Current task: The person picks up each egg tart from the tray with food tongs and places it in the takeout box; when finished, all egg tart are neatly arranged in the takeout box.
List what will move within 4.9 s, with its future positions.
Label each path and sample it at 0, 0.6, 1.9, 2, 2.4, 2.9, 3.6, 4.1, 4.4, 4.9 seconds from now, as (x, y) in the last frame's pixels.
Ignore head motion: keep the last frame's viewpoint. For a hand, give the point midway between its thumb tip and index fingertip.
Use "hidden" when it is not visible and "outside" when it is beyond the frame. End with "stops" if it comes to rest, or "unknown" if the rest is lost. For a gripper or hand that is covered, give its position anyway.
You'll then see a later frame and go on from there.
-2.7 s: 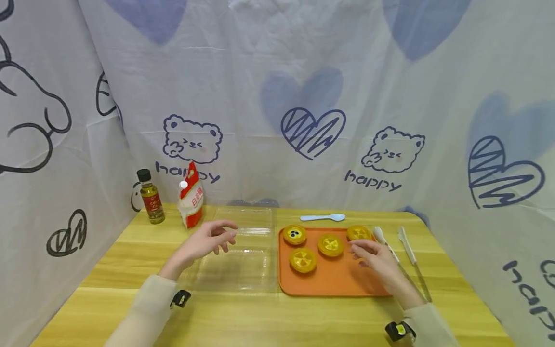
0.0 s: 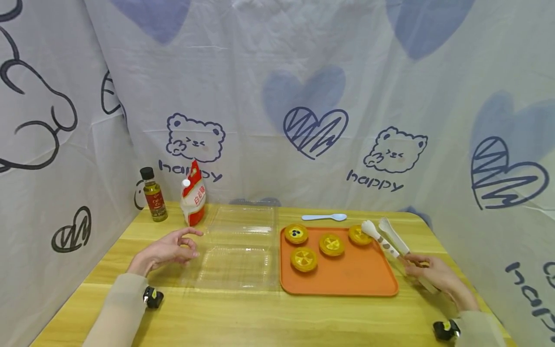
white-tipped food tongs: (400, 253) (393, 250) (388, 253) (386, 252) (379, 247) (367, 241) (341, 240) (323, 242) (314, 243) (290, 245)
yellow fruit egg tart: (360, 235) (360, 235) (361, 236) (360, 235) (352, 231) (341, 223) (313, 223) (293, 226) (285, 226) (261, 233)
right hand: (396, 257) (392, 256) (390, 256) (389, 255) (382, 251) (372, 244) (346, 244) (329, 247) (321, 247) (300, 250)

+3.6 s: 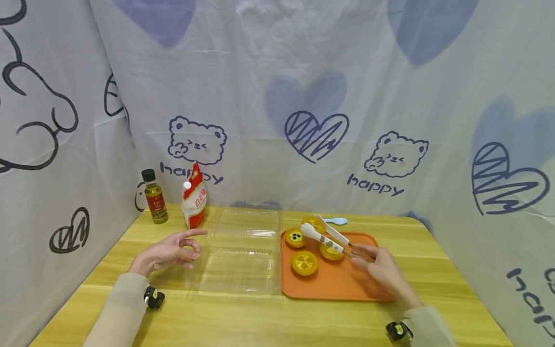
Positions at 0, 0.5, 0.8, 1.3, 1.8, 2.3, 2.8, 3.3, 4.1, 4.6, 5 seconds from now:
white-tipped food tongs: (342, 244) (324, 246) (315, 246) (291, 248) (276, 251) (267, 252) (263, 252) (260, 253) (250, 254) (254, 254) (256, 254)
yellow fruit egg tart: (313, 227) (294, 230) (286, 229) (261, 237) (247, 241) (236, 244) (232, 244) (228, 248) (220, 253) (225, 255) (224, 255)
right hand: (346, 248) (330, 251) (322, 251) (300, 253) (289, 256) (280, 254) (275, 254) (271, 252) (262, 252) (267, 251) (268, 251)

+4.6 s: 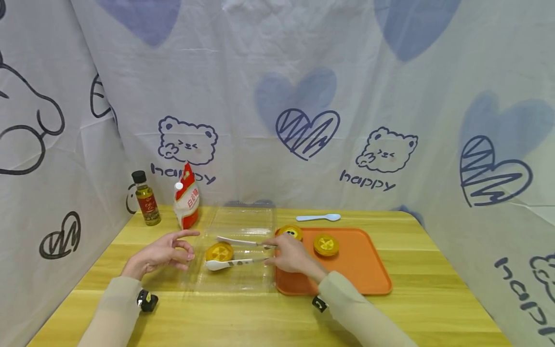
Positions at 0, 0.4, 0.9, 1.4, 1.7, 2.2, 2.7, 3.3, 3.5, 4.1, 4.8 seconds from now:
white-tipped food tongs: (249, 253) (250, 253) (245, 253) (248, 253) (248, 252) (251, 250) (269, 246) (298, 244) (305, 243) (324, 242) (347, 245)
right hand: (261, 249) (262, 249) (257, 251) (260, 250) (260, 250) (265, 248) (281, 248) (306, 247) (313, 246) (331, 245) (352, 247)

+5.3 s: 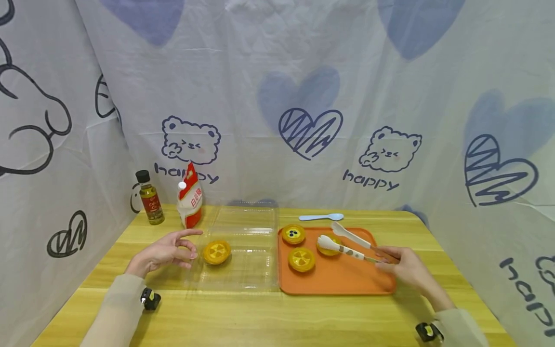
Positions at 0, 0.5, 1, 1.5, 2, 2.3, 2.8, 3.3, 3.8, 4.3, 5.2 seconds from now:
white-tipped food tongs: (362, 250) (361, 254) (360, 255) (360, 255) (358, 252) (353, 249) (345, 246) (327, 246) (310, 244) (290, 251) (270, 263)
yellow fruit egg tart: (329, 246) (329, 246) (328, 245) (328, 243) (326, 240) (322, 236) (313, 232) (294, 232) (277, 230) (255, 241) (235, 259)
right hand: (366, 252) (366, 255) (365, 256) (365, 256) (363, 254) (359, 251) (350, 250) (332, 249) (318, 247) (300, 255) (283, 262)

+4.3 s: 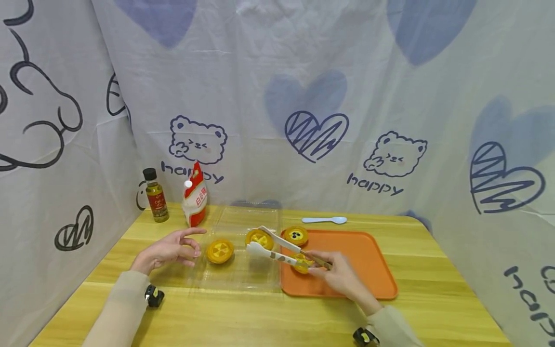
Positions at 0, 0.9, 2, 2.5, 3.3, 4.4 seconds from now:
white-tipped food tongs: (293, 253) (273, 264) (266, 267) (276, 265) (273, 265) (262, 267)
yellow fruit egg tart: (259, 241) (238, 258) (232, 270) (232, 271) (229, 273) (219, 273)
right hand: (303, 257) (285, 263) (277, 262) (285, 259) (285, 260) (274, 260)

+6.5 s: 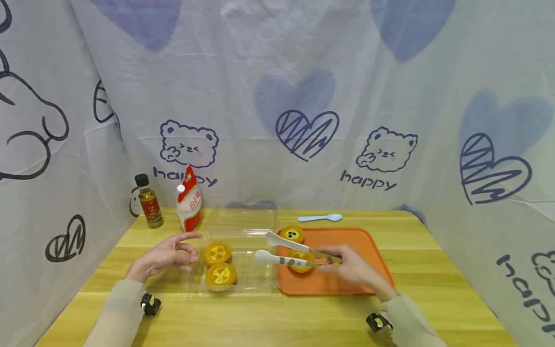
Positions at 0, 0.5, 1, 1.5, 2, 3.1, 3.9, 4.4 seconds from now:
white-tipped food tongs: (303, 254) (321, 254) (335, 257) (339, 261) (335, 262) (330, 250) (307, 247) (292, 247)
yellow fruit egg tart: (300, 262) (300, 262) (300, 262) (300, 262) (299, 259) (295, 241) (270, 239) (256, 242)
right hand: (311, 255) (330, 254) (342, 256) (346, 259) (343, 259) (339, 251) (316, 248) (301, 248)

